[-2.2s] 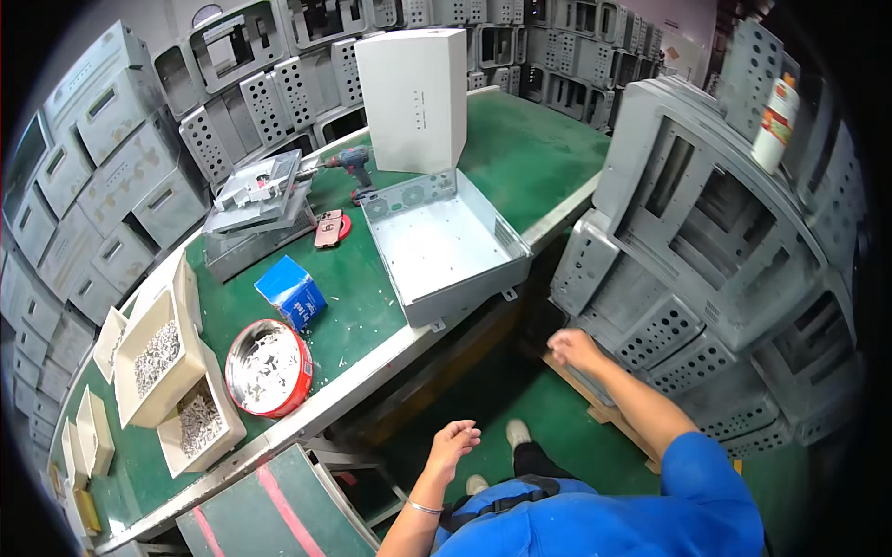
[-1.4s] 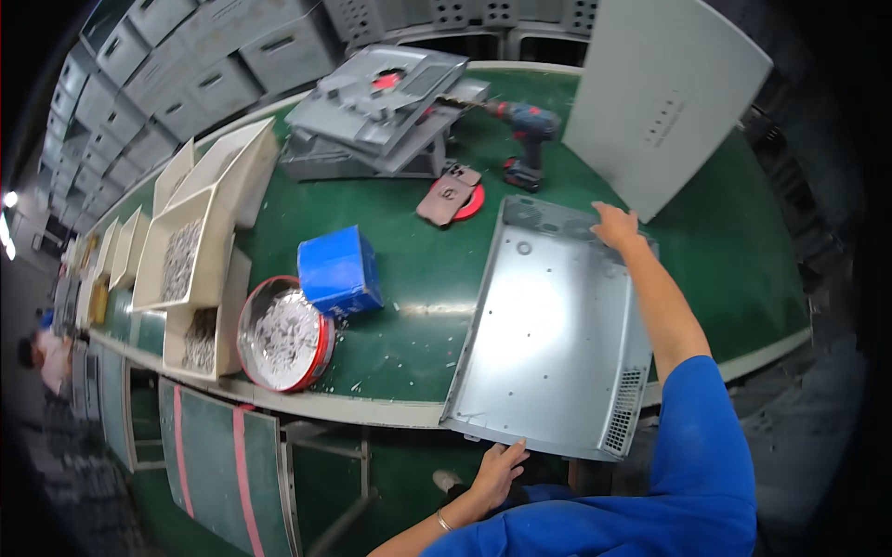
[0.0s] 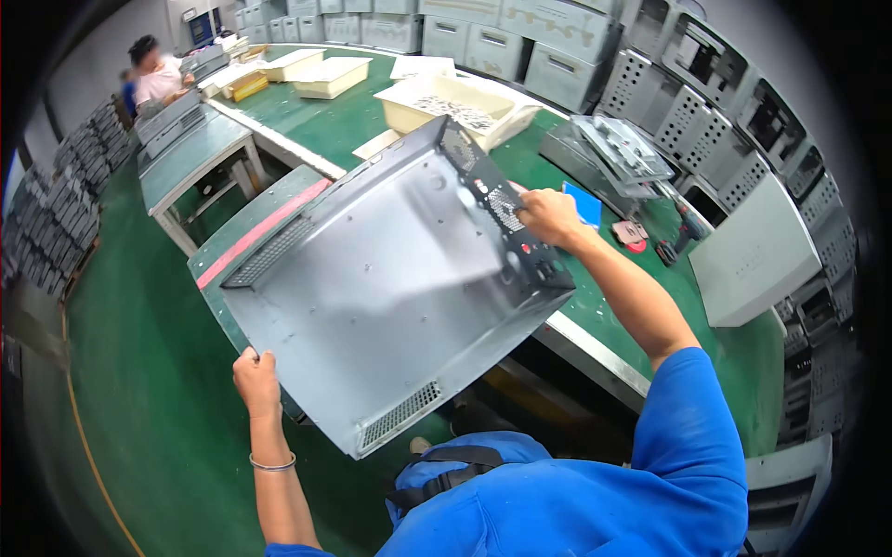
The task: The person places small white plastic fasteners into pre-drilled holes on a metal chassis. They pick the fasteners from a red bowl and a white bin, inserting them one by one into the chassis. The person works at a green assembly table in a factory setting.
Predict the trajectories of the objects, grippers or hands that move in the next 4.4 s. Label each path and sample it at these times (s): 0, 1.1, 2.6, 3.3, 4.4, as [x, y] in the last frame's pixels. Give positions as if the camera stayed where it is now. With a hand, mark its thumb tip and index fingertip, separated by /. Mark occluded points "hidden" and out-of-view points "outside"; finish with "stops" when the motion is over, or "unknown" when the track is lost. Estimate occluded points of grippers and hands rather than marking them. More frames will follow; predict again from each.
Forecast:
gray metal chassis: [397, 285] [346, 271] [355, 254] stops
handful of white plastic fasteners: hidden hidden [502, 242] [505, 218] [489, 247]
left hand: [267, 353]/[259, 371] [233, 335]/[216, 335] [314, 253]/[315, 246] [492, 207]/[491, 209] [414, 252]/[413, 250]
right hand: [522, 216]/[528, 215] [405, 222]/[405, 225] [508, 225]/[500, 223] [507, 203]/[499, 205] [487, 234]/[478, 230]

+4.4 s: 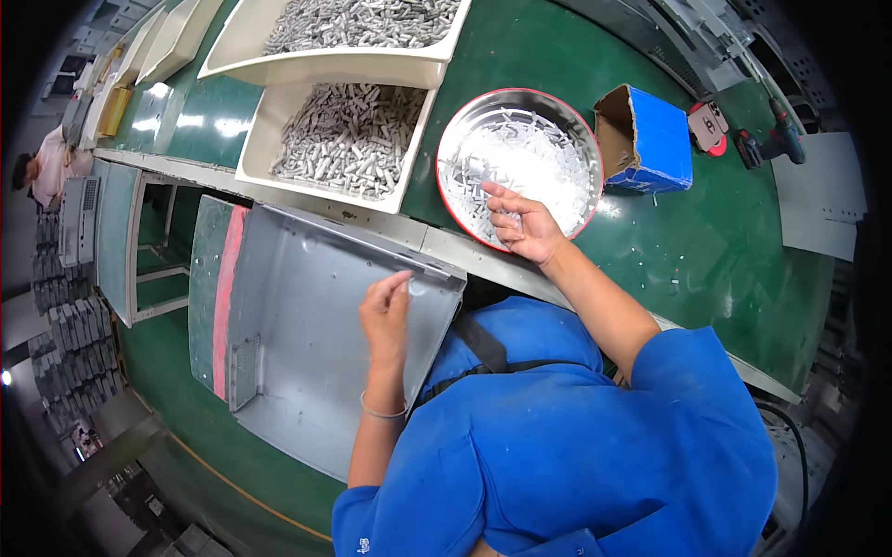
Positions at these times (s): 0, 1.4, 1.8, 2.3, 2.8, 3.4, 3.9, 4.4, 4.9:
left hand: [404, 286]/[401, 276] [416, 282]/[411, 282] [418, 280]/[412, 279] [418, 274]/[415, 270] [398, 281]/[388, 269] [426, 284]/[423, 280] [434, 283]/[431, 282] stops
right hand: [505, 199]/[486, 187] [499, 187]/[479, 189] [500, 184]/[479, 189] [495, 187]/[489, 196] [490, 201]/[491, 228] [490, 185]/[493, 214] [508, 183]/[506, 206] [504, 201]/[493, 197] [501, 200]/[482, 206]

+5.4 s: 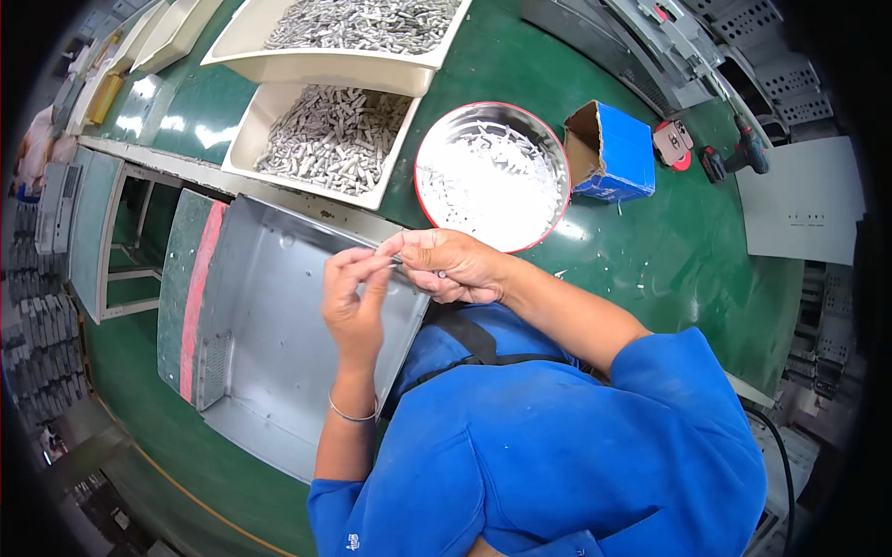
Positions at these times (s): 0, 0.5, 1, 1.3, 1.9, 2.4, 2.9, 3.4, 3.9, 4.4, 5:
handful of white plastic fasteners: [440, 274] [479, 257] [482, 258] [481, 255] [475, 258] [459, 293] [466, 277] [471, 264] stops
left hand: [384, 267]/[380, 253] [410, 287]/[408, 286] [412, 286]/[412, 286] [418, 286]/[414, 289] [418, 285]/[413, 284] [397, 287]/[400, 281] [425, 311]/[426, 306] [399, 296]/[401, 293] [405, 296]/[405, 292] [414, 294]/[408, 297] [417, 293]/[406, 297]
right hand: [405, 246]/[389, 257] [460, 232]/[453, 241] [465, 233]/[458, 242] [464, 233]/[456, 242] [461, 240]/[442, 240] [439, 281]/[405, 265] [427, 306]/[392, 297] [451, 239]/[436, 247] unknown

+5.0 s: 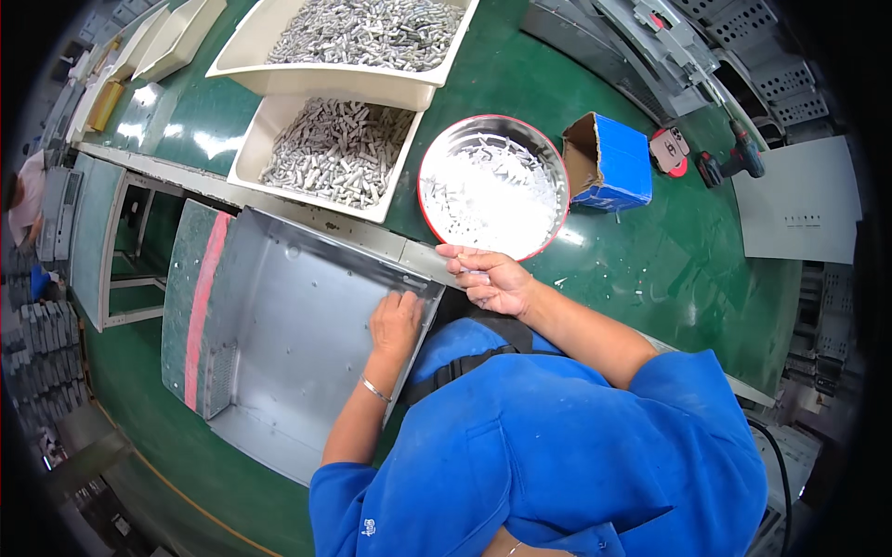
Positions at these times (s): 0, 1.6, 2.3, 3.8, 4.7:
handful of white plastic fasteners: [477, 274] [366, 333] [376, 335] hidden [375, 331]
left hand: [420, 303]/[409, 307] [350, 310]/[357, 306] [352, 309]/[366, 309] unknown
right hand: [464, 253]/[443, 252] [409, 241]/[397, 238] [421, 272]/[420, 260] [409, 271]/[396, 268] [409, 272]/[384, 260]

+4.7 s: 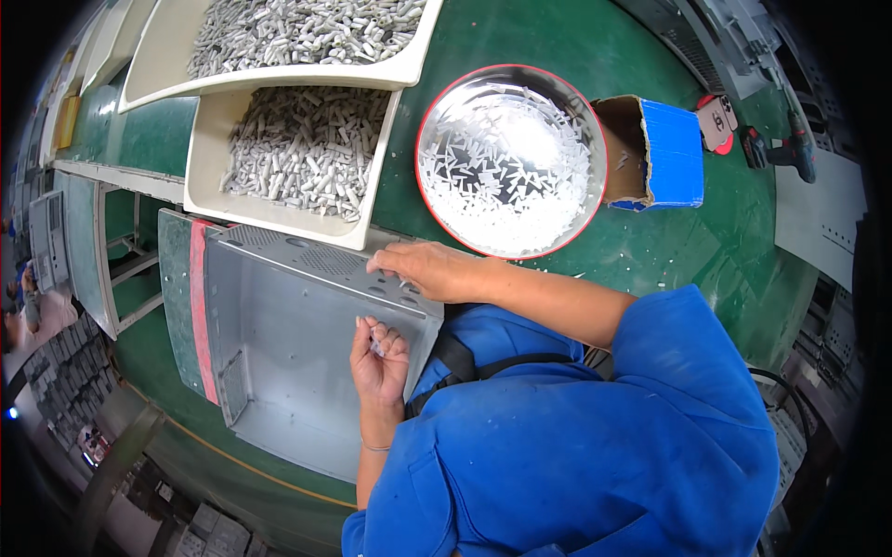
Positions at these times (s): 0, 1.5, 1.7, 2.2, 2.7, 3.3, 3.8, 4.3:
left hand: [357, 321]/[367, 324] [365, 330]/[394, 339] [343, 330]/[367, 328] [364, 328]/[362, 316] [369, 327]/[370, 320] [371, 326]/[373, 318] [367, 327]/[371, 320] [359, 339]/[365, 326]
right hand: [406, 278]/[376, 271] [397, 336]/[387, 331] [426, 274]/[419, 273] [429, 288]/[427, 286] [427, 287]/[423, 290] [427, 286]/[430, 288] [418, 283]/[439, 284] [422, 281]/[412, 294]

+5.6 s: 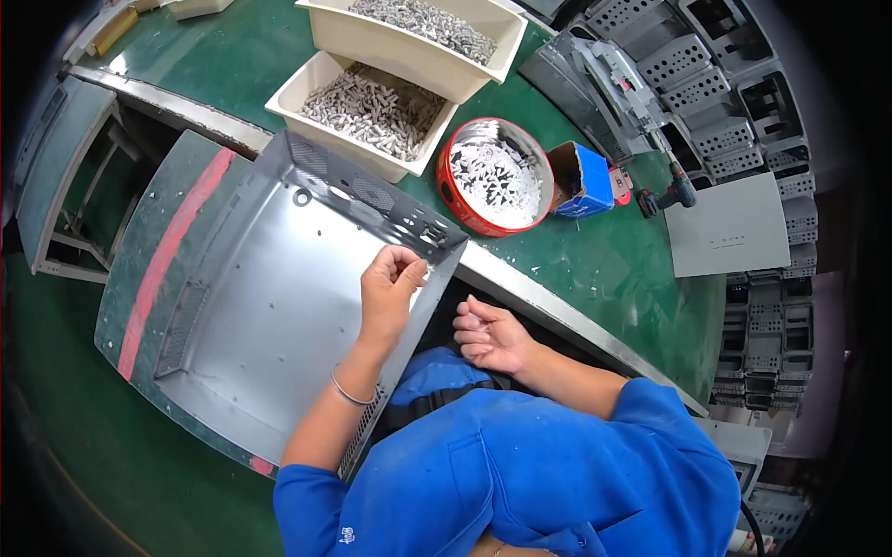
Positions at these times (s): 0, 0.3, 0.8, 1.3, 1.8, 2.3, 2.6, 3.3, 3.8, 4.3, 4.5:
handful of white plastic fasteners: [481, 330] [495, 326] [486, 300] [485, 282] [488, 279] [491, 276] [486, 279] [485, 270] [488, 283] hidden hidden
left hand: [430, 268]/[425, 265] [441, 266]/[442, 264] [441, 270]/[440, 271] [451, 270]/[444, 277] [447, 277]/[447, 266] [426, 299]/[422, 300] [423, 302]/[422, 306] [423, 293]/[415, 297] [390, 92]/[392, 90] [441, 44]/[446, 45] [439, 51]/[444, 53]
right hand: [473, 295]/[470, 310] [492, 308]/[481, 309] [481, 286]/[467, 282] [484, 267]/[469, 262] [459, 272]/[446, 276] [483, 258]/[474, 259] [481, 262]/[474, 262] [478, 248]/[471, 255] [480, 257]/[473, 267] [518, 256]/[513, 262] [522, 257]/[518, 263]

